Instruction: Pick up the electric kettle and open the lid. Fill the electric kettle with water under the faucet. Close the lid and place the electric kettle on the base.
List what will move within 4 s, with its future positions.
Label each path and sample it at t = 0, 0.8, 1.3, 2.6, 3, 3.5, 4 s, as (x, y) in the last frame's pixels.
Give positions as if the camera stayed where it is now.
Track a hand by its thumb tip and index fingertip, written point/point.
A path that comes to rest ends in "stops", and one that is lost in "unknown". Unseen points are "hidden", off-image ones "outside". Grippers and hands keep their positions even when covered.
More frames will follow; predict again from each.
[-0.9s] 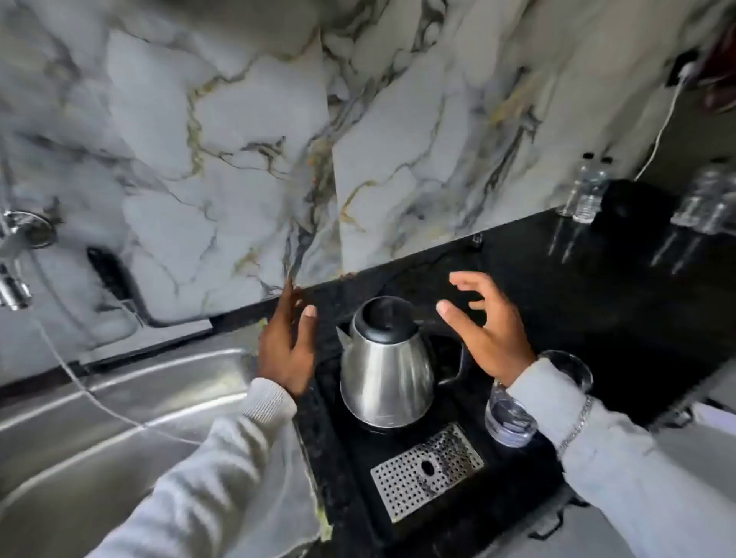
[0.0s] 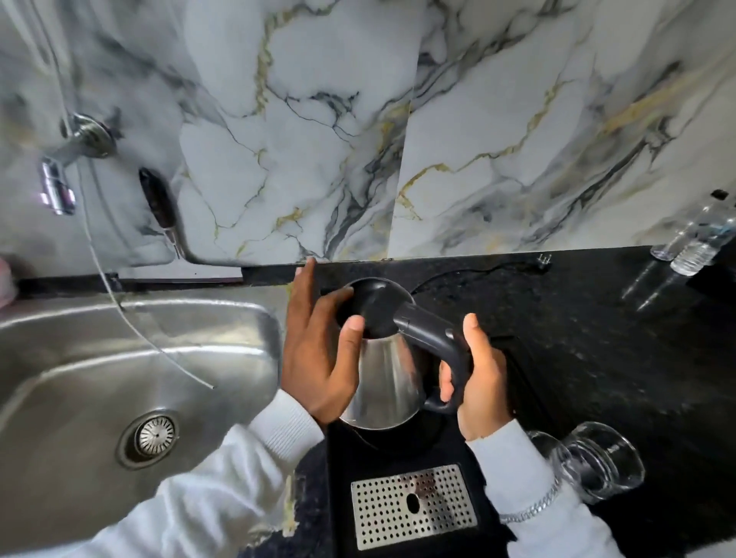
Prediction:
stainless steel electric kettle: (383, 359) (67, 363) (73, 305) (65, 280) (93, 292) (104, 332) (279, 346)
left hand: (354, 315)/(348, 286) (107, 240)/(89, 170) (32, 162)/(7, 129) (63, 202)/(66, 200) (46, 196)/(48, 191) (74, 284)/(96, 246) (225, 288)/(251, 293)
right hand: (465, 319)/(452, 378) (226, 316)/(216, 376) (173, 276)/(139, 306) (161, 253)/(156, 293) (180, 259)/(177, 300) (226, 278)/(218, 329) (403, 285)/(383, 335)

